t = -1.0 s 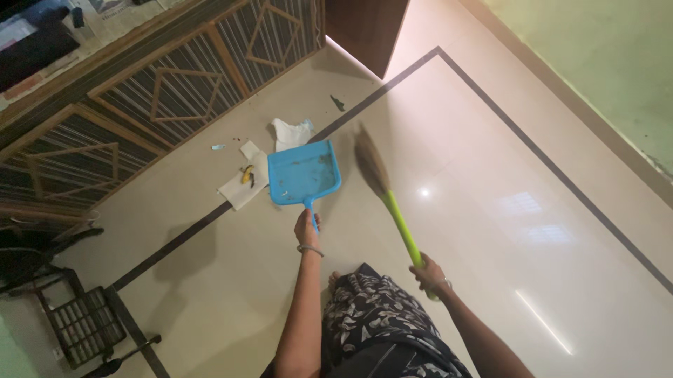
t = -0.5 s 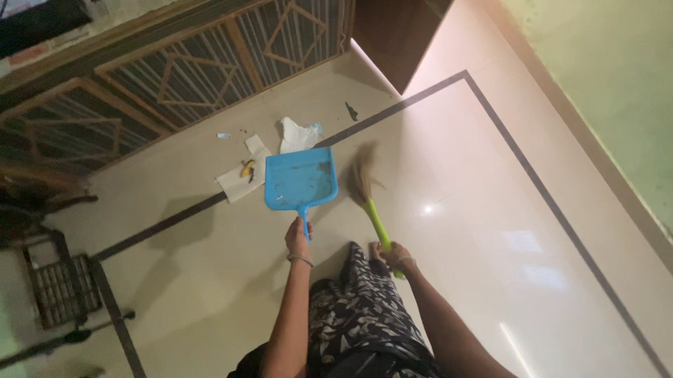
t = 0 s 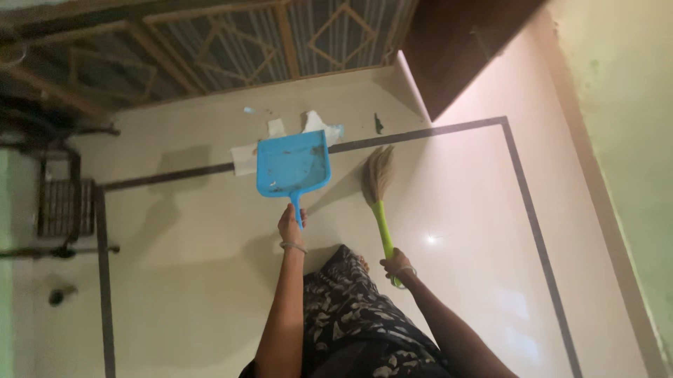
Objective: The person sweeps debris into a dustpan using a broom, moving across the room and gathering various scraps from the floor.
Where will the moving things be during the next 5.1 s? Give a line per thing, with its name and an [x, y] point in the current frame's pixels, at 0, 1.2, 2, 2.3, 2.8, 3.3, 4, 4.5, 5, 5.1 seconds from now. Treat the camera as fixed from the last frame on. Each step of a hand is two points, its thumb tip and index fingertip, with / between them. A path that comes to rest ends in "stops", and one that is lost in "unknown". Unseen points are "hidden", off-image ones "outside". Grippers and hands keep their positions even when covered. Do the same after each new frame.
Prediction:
blue plastic dustpan: [293, 166] [251, 242] [208, 281] [191, 258] [173, 216] [140, 229] [98, 207] [82, 186] [90, 161] [97, 160]
grass broom with green handle: [380, 210] [345, 210] [310, 266] [303, 214] [285, 222] [241, 221] [215, 213] [179, 191] [173, 137] [183, 138]
crumpled white tissue: [316, 123] [301, 139] [281, 101] stops
flat white paper sheet: [245, 160] [245, 160] [245, 160] [245, 160] [251, 148] [228, 165] [221, 156] [285, 132] stops
yellow banana peel: [258, 153] [258, 153] [258, 153] [258, 153] [258, 153] [258, 153] [271, 138] [285, 132] stops
small white paper piece: [276, 127] [276, 127] [276, 127] [276, 127] [196, 158] [191, 147] [170, 148] [278, 121] stops
left hand: [289, 204]/[298, 205] [260, 279]/[272, 275] [224, 319]/[235, 308] [208, 296]/[219, 287] [189, 256]/[204, 254] [155, 270]/[169, 265] [110, 249]/[124, 244] [91, 228]/[108, 224] [97, 204]/[112, 202] [99, 198]/[114, 198]
right hand: [379, 260]/[388, 252] [398, 253]/[382, 239] [350, 286]/[337, 279] [342, 249]/[330, 236] [345, 277]/[334, 258] [281, 246]/[272, 238] [260, 274]/[256, 255] [216, 223]/[214, 216] [192, 174]/[191, 167] [195, 175]/[196, 166]

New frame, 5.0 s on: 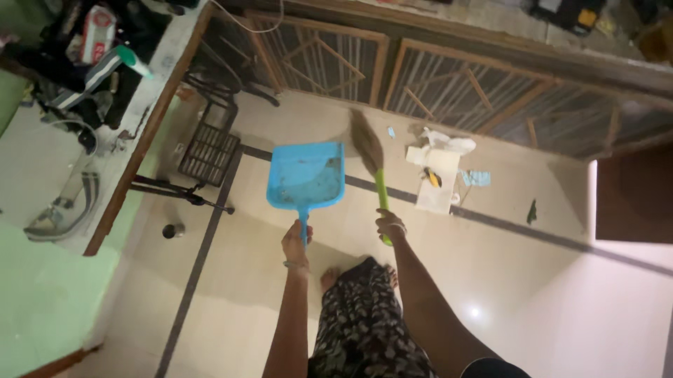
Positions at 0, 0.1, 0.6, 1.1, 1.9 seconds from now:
blue plastic dustpan: [306, 176] [311, 176] [358, 163] [405, 165] [407, 173]
grass broom with green handle: [380, 178] [393, 187] [432, 222] [435, 210] [395, 217]
left hand: [296, 223]/[306, 223] [299, 216]/[307, 219] [335, 192]/[340, 196] [383, 193]/[385, 195] [392, 192]/[394, 190]
right hand: [380, 223]/[377, 211] [385, 228]/[385, 214] [420, 300]/[424, 281] [438, 298]/[452, 274] [429, 252]/[427, 248]

